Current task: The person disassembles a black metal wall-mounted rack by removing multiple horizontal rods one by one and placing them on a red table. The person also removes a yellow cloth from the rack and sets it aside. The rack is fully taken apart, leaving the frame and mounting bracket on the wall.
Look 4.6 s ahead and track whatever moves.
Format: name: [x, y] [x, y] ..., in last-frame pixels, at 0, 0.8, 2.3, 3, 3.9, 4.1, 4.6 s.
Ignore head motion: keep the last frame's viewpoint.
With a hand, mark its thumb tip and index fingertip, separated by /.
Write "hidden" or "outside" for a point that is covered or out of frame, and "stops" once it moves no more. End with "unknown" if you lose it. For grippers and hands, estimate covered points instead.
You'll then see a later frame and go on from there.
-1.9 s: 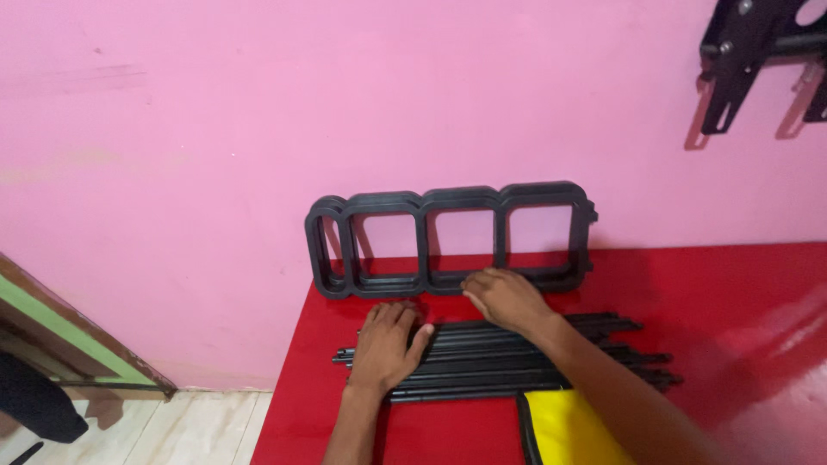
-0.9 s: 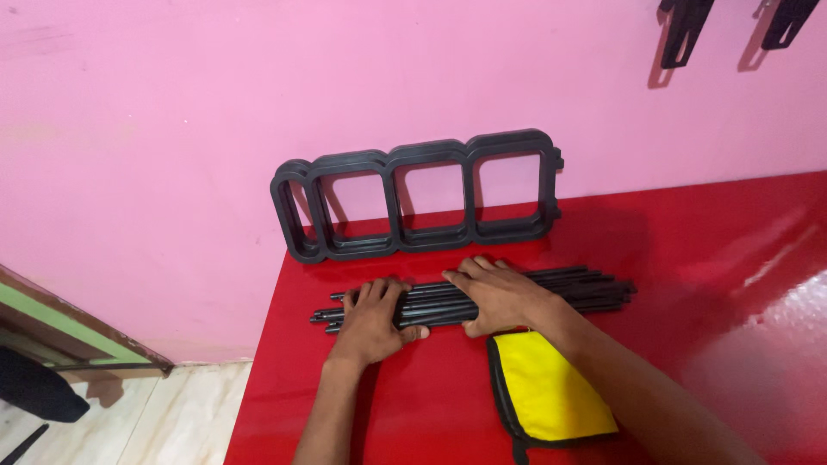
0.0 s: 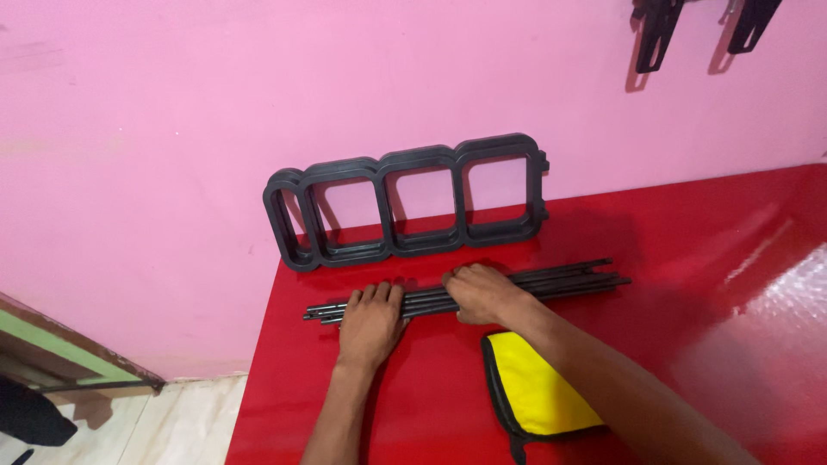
bundle of black rods: [463, 294] [511, 151] [695, 141] [674, 201] [665, 204] [660, 206] [665, 200]
left hand: [405, 321]/[396, 294] [400, 306]/[381, 267] [398, 312]/[392, 273] [402, 312]/[402, 286] [560, 299]/[550, 256] [570, 283]/[551, 238] [576, 250]/[546, 205]
right hand: [469, 309]/[455, 287] [534, 204]/[553, 183] [647, 185]/[666, 186] [683, 209]/[682, 195] [663, 200]/[656, 192] stops

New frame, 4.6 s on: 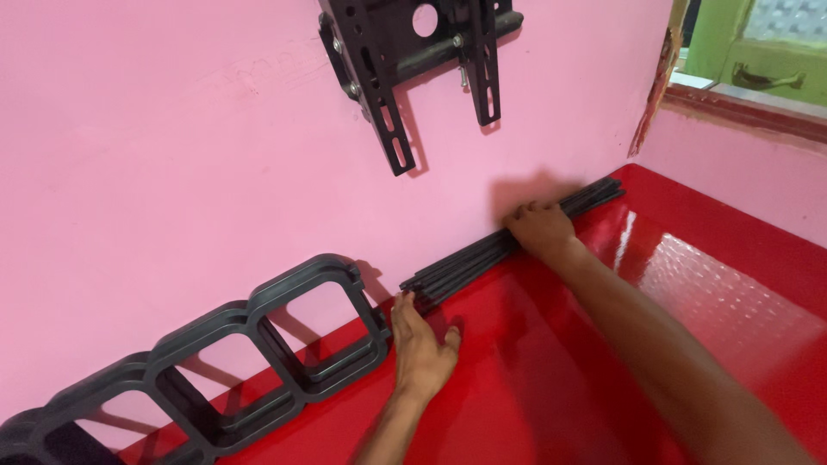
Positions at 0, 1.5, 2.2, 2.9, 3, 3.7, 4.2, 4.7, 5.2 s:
bundle of black rods: [513, 242] [516, 248] [535, 240] stops
black rack side frame: [200, 381] [200, 381] [200, 381] [237, 388] [238, 386] [232, 386] [237, 402] [235, 454] outside
left hand: [453, 331]/[406, 293] [416, 287]/[403, 277] outside/[305, 430] outside outside outside outside outside/[300, 457] outside/[307, 463]
right hand: [518, 228]/[513, 220] [608, 199]/[622, 188] [599, 254]/[608, 241] [404, 307]/[419, 280] [402, 313]/[421, 286] [403, 325]/[419, 295] [412, 324]/[414, 294] [423, 348]/[417, 313] [425, 367]/[433, 352]

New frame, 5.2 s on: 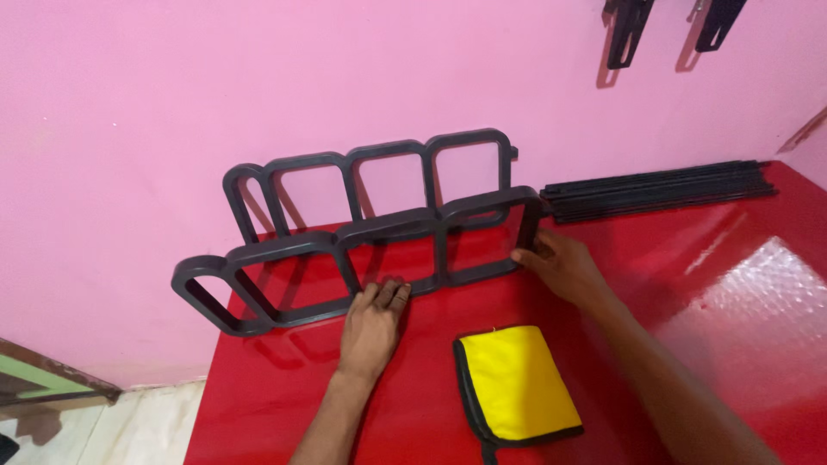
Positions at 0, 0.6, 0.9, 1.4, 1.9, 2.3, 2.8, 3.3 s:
black rack side frame: [375, 261] [376, 258] [370, 258] [371, 260] [373, 264] [382, 304] [417, 359] [428, 361]
yellow cloth with black trim: [517, 385] [517, 385] [517, 385] [519, 354] [555, 312] [585, 321] [599, 317] [502, 308]
left hand: [394, 309]/[403, 284] [379, 264]/[364, 229] [362, 259]/[356, 215] [362, 269]/[359, 213] [345, 258]/[362, 223] [351, 275]/[370, 231] [399, 309]/[410, 286] [321, 316]/[308, 294]
right hand: [518, 254]/[525, 248] [519, 249]/[526, 241] [501, 305]/[522, 294] [511, 389]/[501, 353] [578, 292]/[562, 278] [603, 312]/[588, 288] [617, 307]/[606, 290] [519, 309]/[515, 295]

